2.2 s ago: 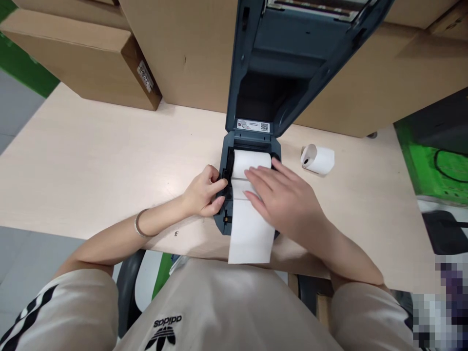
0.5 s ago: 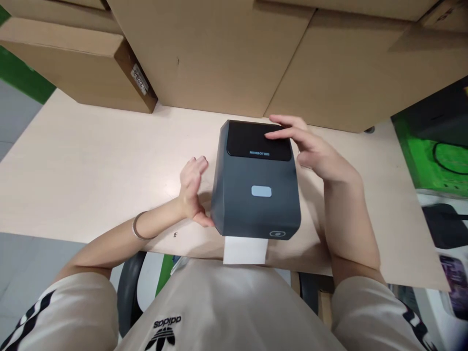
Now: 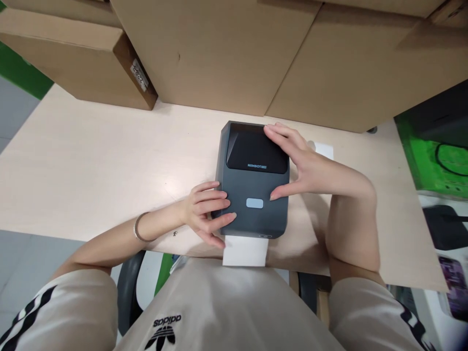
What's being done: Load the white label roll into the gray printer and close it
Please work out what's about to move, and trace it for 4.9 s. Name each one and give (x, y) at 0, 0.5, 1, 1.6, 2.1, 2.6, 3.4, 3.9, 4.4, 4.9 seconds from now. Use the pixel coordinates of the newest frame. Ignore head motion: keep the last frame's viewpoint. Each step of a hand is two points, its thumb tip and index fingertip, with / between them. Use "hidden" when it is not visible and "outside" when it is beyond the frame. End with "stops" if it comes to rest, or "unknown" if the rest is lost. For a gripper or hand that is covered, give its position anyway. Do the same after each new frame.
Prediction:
gray printer lid: (254, 179) (255, 180) (272, 163) (299, 55) (286, 53) stops
large white label roll: hidden hidden hidden (249, 164) (249, 165) (247, 163) (292, 152) (293, 159) stops
small loose white paper roll: (322, 151) (322, 151) (322, 151) (322, 151) (322, 151) (322, 151) (322, 151) (322, 151) (316, 161) (319, 151)
left hand: (215, 249)/(224, 218) (217, 241)/(227, 217) (221, 208)/(213, 170) (225, 191)/(228, 183) (223, 190)/(225, 187) stops
right hand: (268, 195)/(264, 128) (281, 185)/(267, 139) (302, 163)/(304, 110) (301, 114)/(316, 91) (260, 152)/(269, 145) (244, 175)/(237, 149) (288, 167)/(287, 144) (319, 152)/(319, 141) (314, 165)/(309, 162) (297, 165)/(310, 162)

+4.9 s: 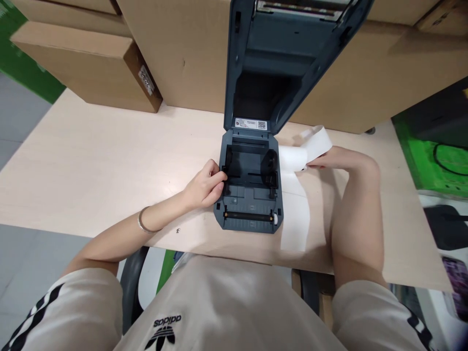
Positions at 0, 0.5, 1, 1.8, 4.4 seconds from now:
gray printer lid: (282, 57) (282, 57) (282, 57) (282, 57) (256, 176)
small loose white paper roll: (316, 146) (338, 146) (255, 157) (248, 175) hidden
left hand: (223, 185)/(228, 183) (223, 185)/(228, 183) (223, 184)/(227, 184) (223, 185)/(226, 186) (232, 233)/(235, 237)
right hand: (297, 164)/(309, 161) (328, 157)/(329, 150) (259, 167)/(256, 161) (252, 206)/(245, 193) (267, 180)/(266, 119)

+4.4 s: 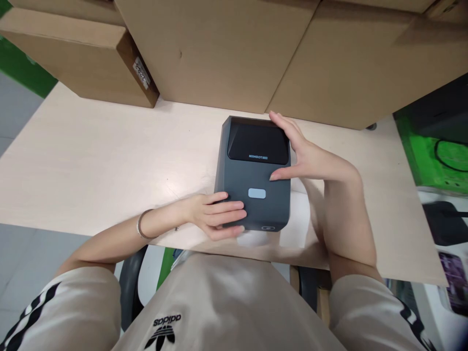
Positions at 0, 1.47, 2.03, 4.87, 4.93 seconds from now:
gray printer lid: (256, 174) (301, 77) (285, 54) (302, 59) (297, 51)
left hand: (231, 231)/(234, 235) (221, 183)/(237, 169) (223, 184)/(230, 177) (224, 183)/(226, 177) (223, 182)/(225, 177)
right hand: (267, 178)/(266, 114) (324, 109)/(375, 52) (284, 118)/(294, 91) (295, 115)/(306, 130) (295, 110)/(301, 127)

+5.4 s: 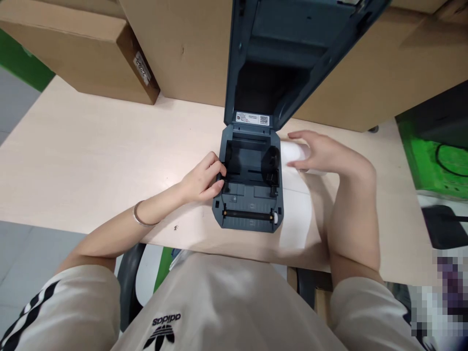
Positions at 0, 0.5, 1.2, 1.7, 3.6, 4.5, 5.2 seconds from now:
gray printer lid: (287, 54) (287, 54) (287, 54) (287, 54) (260, 173) (255, 174) (256, 175)
large white label roll: (295, 153) (309, 158) (251, 158) (250, 159) hidden hidden hidden
left hand: (224, 182)/(226, 177) (224, 183)/(226, 177) (225, 183)/(226, 177) (225, 184)/(227, 177) (204, 210)/(217, 163) (215, 233)/(233, 205) (216, 234)/(236, 205)
right hand: (287, 164)/(283, 144) (307, 177)/(306, 157) (253, 172)/(246, 146) (248, 211)/(240, 188) (271, 182)/(260, 115) (293, 206)/(278, 140) (285, 206)/(276, 137)

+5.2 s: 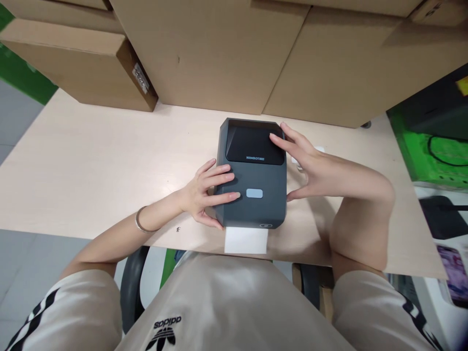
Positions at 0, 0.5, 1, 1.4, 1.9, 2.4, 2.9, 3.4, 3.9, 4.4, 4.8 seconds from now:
gray printer lid: (253, 174) (269, 154) (292, 59) (275, 53) stops
large white label roll: hidden hidden (248, 159) (248, 159) (245, 158) (322, 140) (288, 149) (292, 146) stops
small loose white paper roll: (306, 159) (306, 159) (306, 159) (306, 159) (306, 159) (306, 159) (306, 159) (306, 159) (323, 149) (260, 143) (264, 159)
left hand: (217, 233)/(235, 203) (223, 203)/(232, 140) (229, 170)/(216, 133) (227, 173)/(221, 139) stops
right hand: (284, 203)/(271, 136) (299, 176)/(298, 110) (319, 80)/(307, 97) (310, 74)/(308, 73) (250, 171)/(245, 147) (310, 165)/(321, 131) (282, 165)/(280, 143) (325, 156)/(319, 146) (309, 162)/(310, 154) (245, 168)/(253, 161) (253, 174)/(251, 172)

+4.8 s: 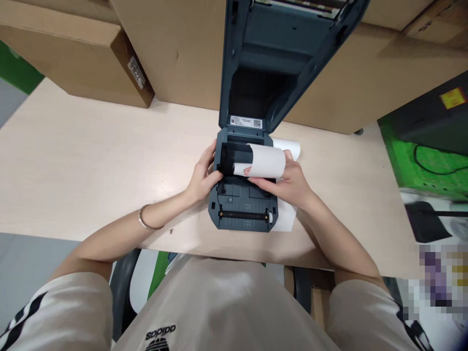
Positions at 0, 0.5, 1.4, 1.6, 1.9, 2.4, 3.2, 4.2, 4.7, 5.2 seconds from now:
gray printer lid: (278, 57) (278, 57) (278, 57) (278, 57) (278, 57) (288, 54) (250, 175) (249, 175) (272, 153) hidden
small loose white paper roll: (262, 162) (243, 182) (243, 183) (243, 182) (245, 187) (242, 184) hidden hidden (247, 214) (247, 214)
left hand: (224, 173)/(220, 140) (227, 175)/(220, 140) (227, 174)/(221, 140) (227, 173)/(221, 140) (228, 172)/(221, 139) (236, 258)/(246, 239) (228, 269)/(245, 259) (230, 231)/(251, 212) (233, 193)/(230, 152) (225, 172)/(220, 147)
right hand: (250, 177)/(248, 175) (249, 221)/(228, 224) (250, 276)/(241, 265) (297, 317)/(262, 284) (321, 99)/(319, 117) (376, 53)/(291, 80) (258, 224)/(251, 170) (259, 231)/(252, 198) (285, 213)/(314, 148) unknown

